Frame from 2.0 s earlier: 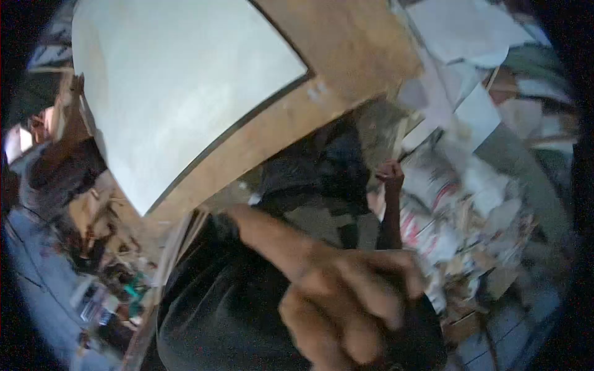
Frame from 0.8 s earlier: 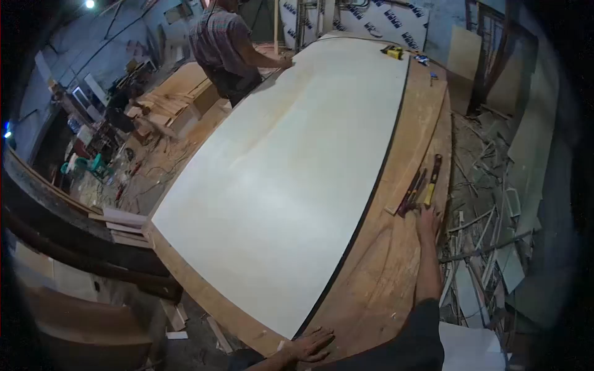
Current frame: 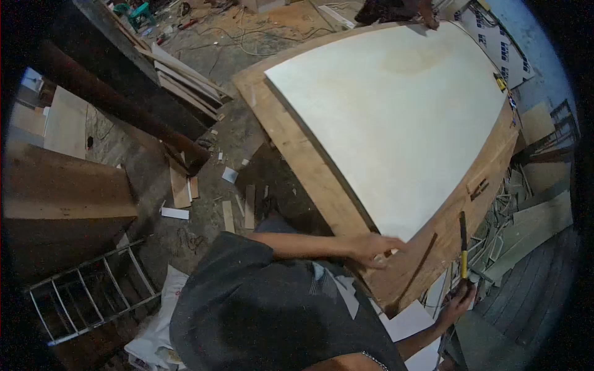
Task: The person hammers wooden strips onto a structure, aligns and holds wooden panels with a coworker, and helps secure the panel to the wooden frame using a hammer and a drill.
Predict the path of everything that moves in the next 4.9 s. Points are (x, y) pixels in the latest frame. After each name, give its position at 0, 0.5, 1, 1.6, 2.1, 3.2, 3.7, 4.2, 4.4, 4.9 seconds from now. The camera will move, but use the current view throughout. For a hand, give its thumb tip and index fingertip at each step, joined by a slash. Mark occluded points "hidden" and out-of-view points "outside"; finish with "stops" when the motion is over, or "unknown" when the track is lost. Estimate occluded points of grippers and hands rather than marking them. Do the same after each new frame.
claw hammer with yellow and black handle: (464, 260) (336, 100) outside (282, 17) hidden hidden (103, 61) (54, 117) (42, 136) (41, 155)
left hand: (388, 266)/(404, 247) (293, 130)/(294, 108) (235, 40)/(232, 43) (233, 19)/(233, 23) (174, 13)/(173, 18) (94, 58)/(94, 60) (122, 95)/(124, 97) (75, 146)/(76, 149) (53, 159)/(56, 159) (50, 170)/(52, 168)
right hand: (464, 283)/(470, 277) (434, 93)/(432, 106) outside (298, 20)/(306, 23) (260, 9)/(265, 10) (127, 25)/(129, 24) (106, 66)/(108, 65) (58, 119)/(59, 119) (46, 138)/(47, 138) (46, 155)/(46, 156)

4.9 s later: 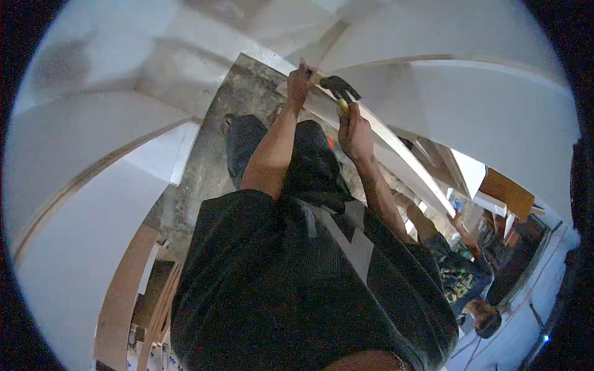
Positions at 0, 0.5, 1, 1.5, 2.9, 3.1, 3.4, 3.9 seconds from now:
claw hammer with yellow and black handle: (345, 111) (365, 107) (376, 105) (371, 97) (350, 88) (384, 82) (350, 92) (350, 95)
large pale plywood panel: (385, 148) (378, 137) (371, 132) (368, 132) (403, 161) (380, 139) (402, 155) (397, 150)
left hand: (305, 59)/(313, 69) (312, 61)/(312, 73) (311, 60)/(315, 68) (306, 56)/(312, 70) (311, 55)/(312, 62) (312, 56)/(312, 58) (322, 60)/(314, 61) (309, 54)/(312, 61)
right hand: (341, 111)/(349, 103) (347, 104)/(352, 97) (349, 99)/(358, 93) (369, 88)/(362, 87) (344, 93)/(352, 84) (379, 78)/(375, 79) (345, 94)/(352, 92) (342, 95)/(352, 86)

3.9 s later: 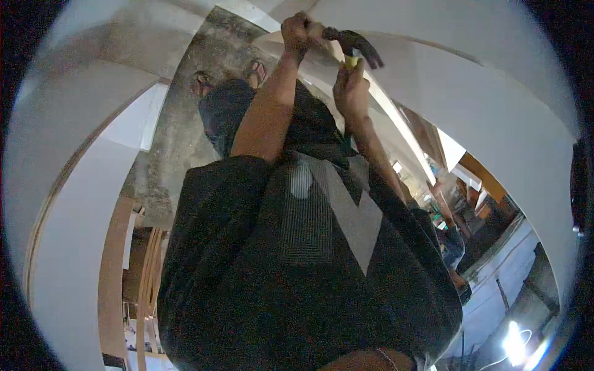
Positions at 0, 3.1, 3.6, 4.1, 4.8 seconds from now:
claw hammer with yellow and black handle: (352, 68) (472, 140) (427, 70) (372, 131) (345, 143)
large pale plywood panel: (382, 116) (364, 96) (366, 92) (397, 117) (393, 106)
left hand: (306, 13)/(307, 21) (307, 16)/(306, 17) (306, 11)/(306, 14) (316, 32)/(313, 23) (318, 34)/(317, 21)
right hand: (343, 67)/(354, 58) (391, 87)/(407, 81) (422, 62)/(412, 63) (371, 126)/(367, 123) (343, 138)/(340, 134)

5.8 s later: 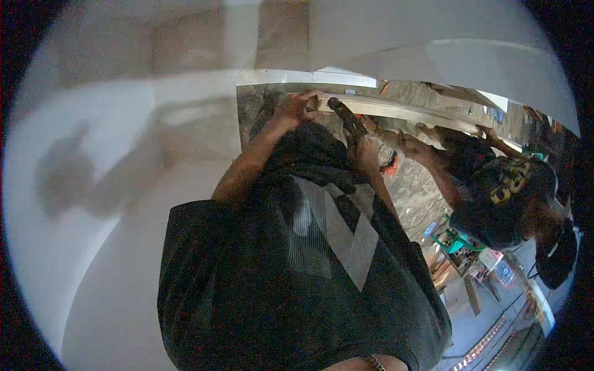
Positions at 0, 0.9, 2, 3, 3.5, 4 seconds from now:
claw hammer with yellow and black handle: (355, 135) (370, 154) (357, 138) (354, 119) (353, 117) (352, 114)
left hand: (320, 115)/(318, 91) (325, 106)/(320, 88) (322, 108)/(321, 85) (321, 104)/(322, 85) (321, 104)/(322, 81) (324, 100)/(323, 78)
right hand: (346, 139)/(355, 123) (372, 151)/(364, 147) (351, 139)/(354, 137) (348, 129)/(355, 115) (349, 122)/(351, 114) (354, 124)/(357, 114)

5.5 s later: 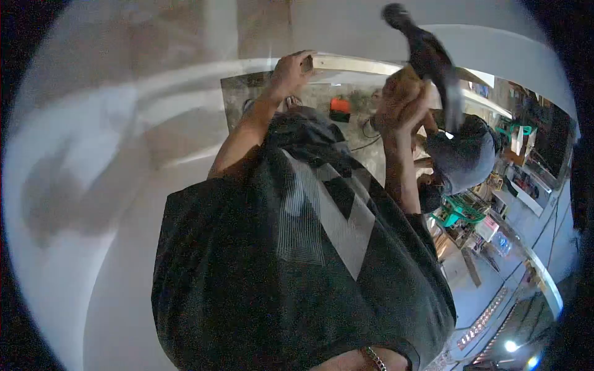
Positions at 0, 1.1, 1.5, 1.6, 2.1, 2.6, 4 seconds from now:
claw hammer with yellow and black handle: (415, 79) (387, 108) (342, 178) (342, 186) (356, 156) (373, 165) (368, 141)
large pale plywood panel: (394, 74) (410, 78) (384, 68) (383, 66) (368, 65) (362, 64) (352, 68)
left hand: (320, 71)/(314, 53) (322, 63)/(314, 47) (312, 38)/(306, 36) (311, 36)/(304, 35) (306, 26)/(301, 25) (299, 26)/(294, 26) (280, 59)/(279, 55)
right hand: (402, 77)/(389, 72) (369, 107)/(372, 104) (331, 162)/(332, 161) (326, 164)/(327, 163) (336, 153)/(336, 151) (356, 131)/(356, 117) (372, 101)/(371, 92)

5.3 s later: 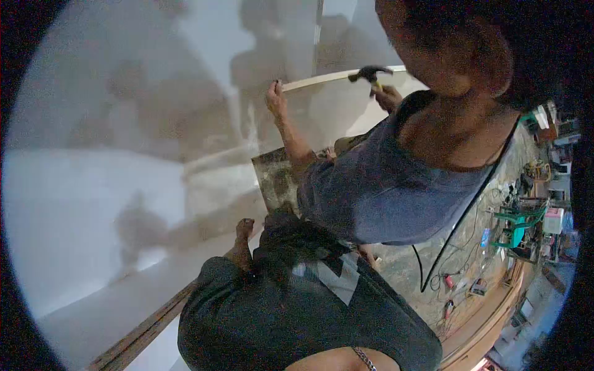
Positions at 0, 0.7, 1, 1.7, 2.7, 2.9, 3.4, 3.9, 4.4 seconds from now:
left hand: (253, 217)/(250, 218) (248, 216)/(244, 218) (246, 212)/(245, 211) (264, 221)/(261, 220) (264, 225)/(259, 224) (262, 224)/(260, 223) stops
right hand: (358, 236)/(357, 239) (346, 246)/(343, 251) (343, 249)/(343, 251) (365, 244)/(363, 245) (358, 235)/(360, 236) stops

